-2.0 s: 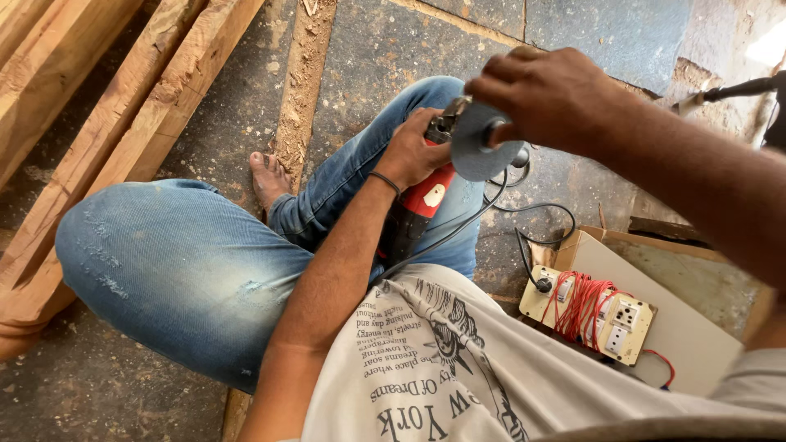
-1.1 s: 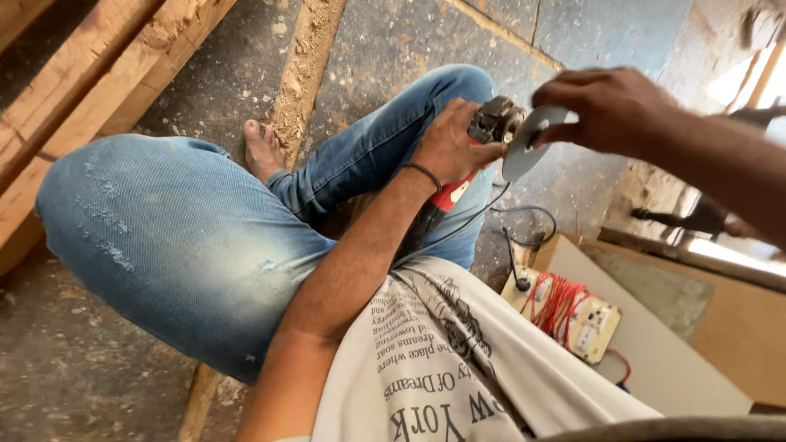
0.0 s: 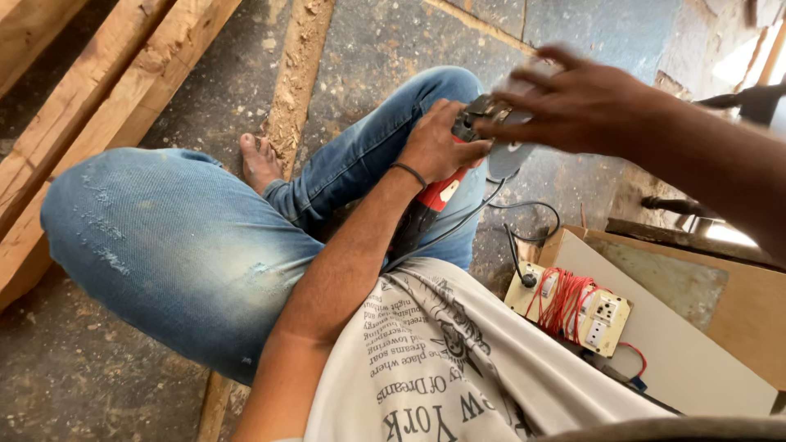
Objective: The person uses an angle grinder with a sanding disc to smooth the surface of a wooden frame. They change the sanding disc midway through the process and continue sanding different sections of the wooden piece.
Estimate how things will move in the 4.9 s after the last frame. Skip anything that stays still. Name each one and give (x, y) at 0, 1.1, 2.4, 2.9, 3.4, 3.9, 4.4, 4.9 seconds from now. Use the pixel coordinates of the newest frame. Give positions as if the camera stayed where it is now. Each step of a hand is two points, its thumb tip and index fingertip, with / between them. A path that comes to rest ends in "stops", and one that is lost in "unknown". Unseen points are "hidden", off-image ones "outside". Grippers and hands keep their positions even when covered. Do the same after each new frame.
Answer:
red and black angle grinder: (441, 188) (442, 193) (443, 189) (426, 169) (428, 166) (438, 161) (420, 178) (420, 177)
grey sanding disc with backing pad: (516, 133) (519, 134) (528, 131) (543, 147) (535, 164) (523, 146) (496, 127) (532, 127)
left hand: (488, 153)/(466, 118) (483, 150)/(460, 113) (491, 152)/(459, 111) (495, 150)/(471, 110) (492, 156)/(473, 110) (484, 150)/(455, 108) (465, 142)/(444, 112) (458, 138)/(445, 113)
right hand: (541, 132)/(517, 106) (523, 132)/(534, 82) (526, 135)/(532, 102) (521, 136)/(560, 82) (528, 138)/(545, 121) (511, 147)/(500, 139) (504, 128)/(501, 126) (542, 133)/(523, 120)

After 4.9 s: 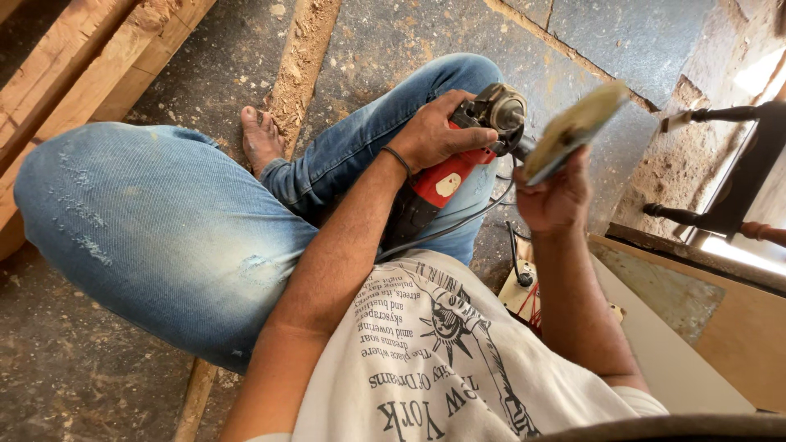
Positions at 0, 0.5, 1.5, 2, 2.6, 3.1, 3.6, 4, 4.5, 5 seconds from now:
grey sanding disc with backing pad: (572, 133) (591, 138) (637, 110) (515, 170) (524, 183) (524, 183) (524, 183) (524, 174) (694, 141) (511, 146)
left hand: (494, 140)/(481, 108) (482, 131)/(484, 110) (482, 131)/(480, 110) (478, 127)/(483, 110) (483, 133)/(484, 111) (485, 139)/(485, 115) (478, 130)/(483, 112) (481, 128)/(481, 110) (484, 135)/(484, 113) (477, 143)/(472, 114)
right hand: (588, 145)/(568, 128) (623, 151)/(612, 137) (670, 123)/(676, 100) (535, 176)/(540, 179) (501, 150)/(507, 103) (630, 102)/(656, 75) (513, 216)/(526, 209) (510, 183)/(515, 184) (674, 156)/(695, 125) (532, 118)/(533, 88)

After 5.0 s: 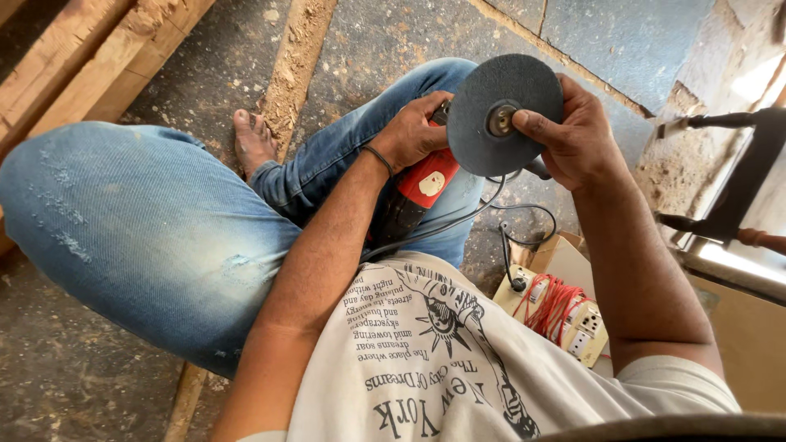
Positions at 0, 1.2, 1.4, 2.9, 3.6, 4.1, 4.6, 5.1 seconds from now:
grey sanding disc with backing pad: (505, 115) (470, 129) (459, 143) (474, 110) (490, 123) (485, 162) (508, 158) (453, 140)
left hand: (471, 138)/(466, 111) (469, 135)/(453, 103) (460, 135)/(446, 99) (478, 139)/(468, 105) (477, 145)/(466, 110) (465, 135)/(461, 106) (480, 154)/(472, 119) (468, 142)/(461, 112)
right hand: (524, 112)/(525, 83) (513, 112)/(475, 50) (494, 121)/(514, 18) (528, 87)/(491, 120) (521, 102)/(530, 119) (469, 226)/(417, 212) (527, 193)/(513, 134) (461, 178)/(449, 121)

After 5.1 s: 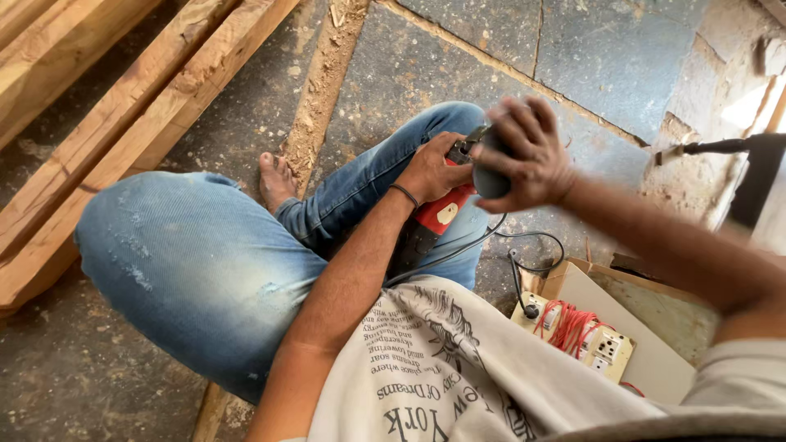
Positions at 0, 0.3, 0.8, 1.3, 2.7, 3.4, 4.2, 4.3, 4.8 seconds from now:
red and black angle grinder: (442, 206) (441, 201) (438, 205) (441, 207) (449, 232) (454, 214) (446, 229) (444, 221) (448, 226)
grey sanding disc with backing pad: (501, 157) (515, 153) (519, 157) (498, 155) (524, 193) (533, 171) (523, 187) (524, 176) (517, 188)
left hand: (479, 171)/(469, 146) (483, 181)/(477, 148) (472, 182)/(464, 148) (466, 170)/(466, 145) (486, 195)/(480, 167) (494, 193)/(486, 163) (481, 199)/(476, 167) stops
right hand: (477, 204)/(464, 153) (466, 219)/(472, 171) (468, 188)/(481, 139) (516, 197)/(479, 209) (498, 244)/(492, 212) (493, 217)/(564, 163) (479, 213)/(563, 170) (495, 224)/(579, 164) (506, 233)/(480, 214)

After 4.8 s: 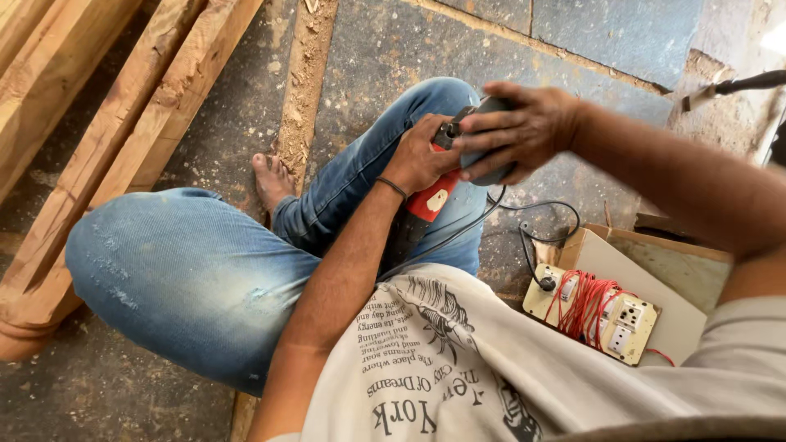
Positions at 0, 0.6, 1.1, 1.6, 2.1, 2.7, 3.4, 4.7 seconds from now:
red and black angle grinder: (431, 194) (432, 196) (420, 196) (424, 179) (399, 182) (330, 148) outside (25, 351)
grey sanding disc with backing pad: (491, 141) (498, 139) (479, 139) (490, 154) (468, 112) (285, 26) hidden outside
left hand: (460, 155)/(455, 130) (465, 160)/(457, 131) (459, 158)/(449, 127) (467, 165)/(443, 120) (434, 138)/(422, 90) (258, 104)/(279, 74) outside (39, 395)/(35, 400)
right hand: (490, 190)/(454, 177) (486, 210)/(473, 172) (465, 192)/(444, 161) (459, 202)/(492, 157) (480, 179)/(476, 171) (362, 181)/(297, 170) (12, 194)/outside (118, 325)/(43, 315)

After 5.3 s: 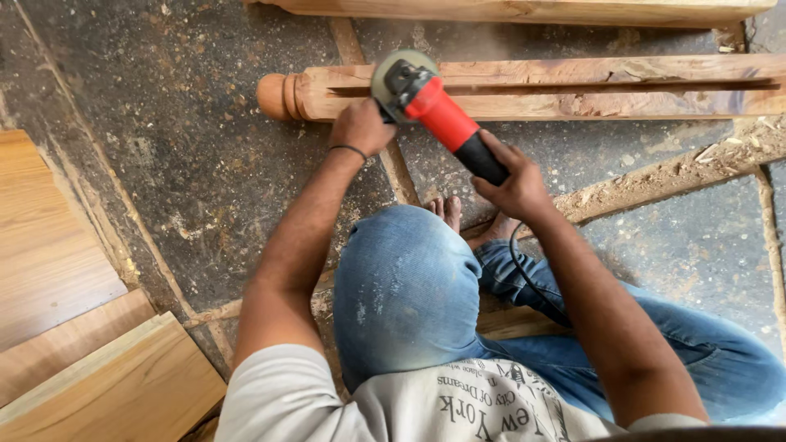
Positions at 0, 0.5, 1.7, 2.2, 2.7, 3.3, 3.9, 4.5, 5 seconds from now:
red and black angle grinder: (442, 115) (610, 136) (478, 105) (689, 163) (772, 199) (626, 165) (731, 216) (702, 209) (545, 174)
grey sanding disc with backing pad: (405, 82) (578, 83) (459, 65) (689, 112) outside (638, 115) (758, 160) (719, 153) (539, 120)
left hand: (394, 122)/(384, 121) (554, 107)/(551, 110) (432, 108)/(415, 93) (634, 140)/(621, 127) (754, 134)/(747, 124) (587, 140)/(575, 120) (690, 155)/(688, 149) (662, 161)/(658, 151) (487, 147)/(484, 134)
right hand: (476, 187)/(488, 132) (604, 209)/(644, 171) (499, 178)/(524, 128) (669, 238)/(718, 209) (717, 244)/(780, 239) (619, 238)/(661, 209) (691, 260)/(745, 255) (665, 258)/(716, 250) (538, 240)/(575, 207)

